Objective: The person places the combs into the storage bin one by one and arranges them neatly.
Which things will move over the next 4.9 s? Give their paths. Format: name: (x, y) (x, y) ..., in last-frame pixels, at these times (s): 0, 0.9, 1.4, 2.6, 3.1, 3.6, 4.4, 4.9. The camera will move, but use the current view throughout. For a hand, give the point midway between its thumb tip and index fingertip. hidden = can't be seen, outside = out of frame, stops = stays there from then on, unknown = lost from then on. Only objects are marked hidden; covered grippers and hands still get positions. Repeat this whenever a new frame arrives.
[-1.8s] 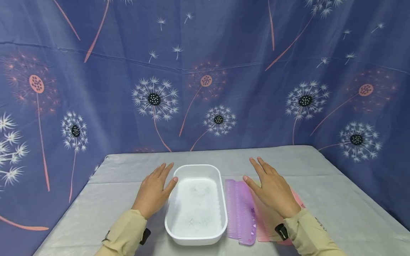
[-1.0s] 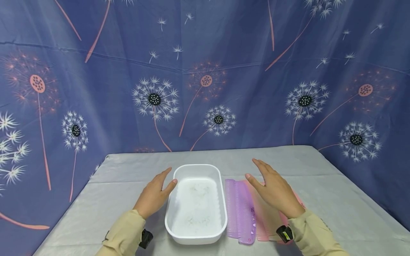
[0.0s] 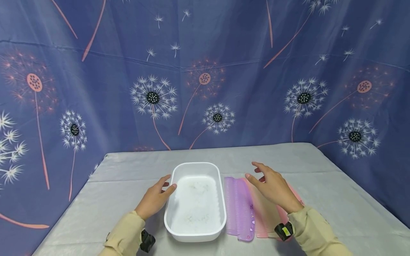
left hand: (176, 181) (176, 187) (176, 191) stops
right hand: (253, 170) (252, 183) (248, 190) (248, 194) (247, 200) (246, 203) (247, 201) (249, 196)

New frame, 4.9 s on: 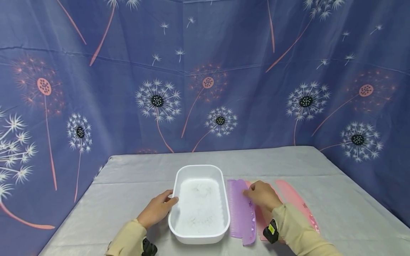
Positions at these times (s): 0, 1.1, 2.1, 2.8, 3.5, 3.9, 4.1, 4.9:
purple comb with floral print: (247, 211) (242, 191) (211, 193) (195, 201) (187, 204) (187, 205) (188, 206) (190, 207)
right hand: (253, 198) (246, 177) (217, 178) (203, 185) (195, 190) (193, 191) (194, 192) (198, 196)

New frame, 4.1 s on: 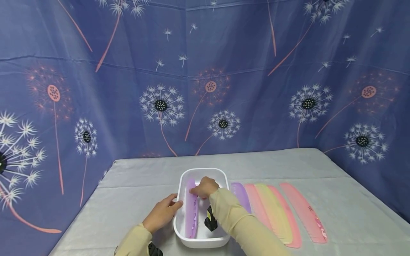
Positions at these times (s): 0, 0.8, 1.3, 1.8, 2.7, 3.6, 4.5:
right hand: (198, 195) (201, 198) (201, 196) (204, 189) (225, 180) (238, 183) (246, 193)

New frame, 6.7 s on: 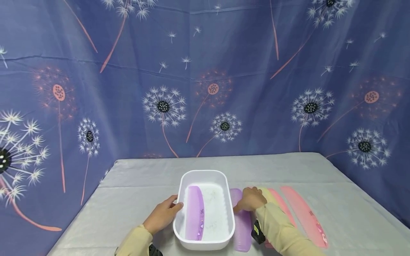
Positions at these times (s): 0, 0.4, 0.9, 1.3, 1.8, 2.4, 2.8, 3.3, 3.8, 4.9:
plain purple comb: (242, 220) (242, 219) (241, 218) (240, 218) (241, 215) (243, 207) (243, 199) (235, 195) (222, 202) (214, 208)
right hand: (242, 209) (244, 208) (243, 207) (244, 206) (245, 199) (247, 190) (245, 182) (237, 177) (224, 182) (218, 191)

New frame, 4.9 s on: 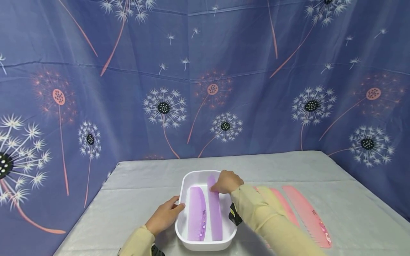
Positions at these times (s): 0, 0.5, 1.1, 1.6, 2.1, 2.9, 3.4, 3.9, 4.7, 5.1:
right hand: (219, 192) (218, 193) (219, 193) (224, 188) (232, 184) (246, 181) (258, 181) (269, 184) (277, 195) (276, 199)

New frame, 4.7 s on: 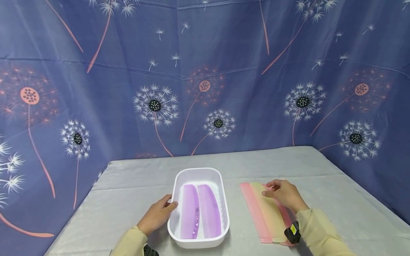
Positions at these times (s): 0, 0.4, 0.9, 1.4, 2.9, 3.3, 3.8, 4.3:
pale yellow comb: (270, 212) (270, 212) (271, 213) (271, 215) (253, 198) (242, 194) (221, 193) (202, 197)
right hand: (269, 191) (269, 195) (268, 199) (271, 203) (256, 185) (245, 180) (225, 178) (211, 181)

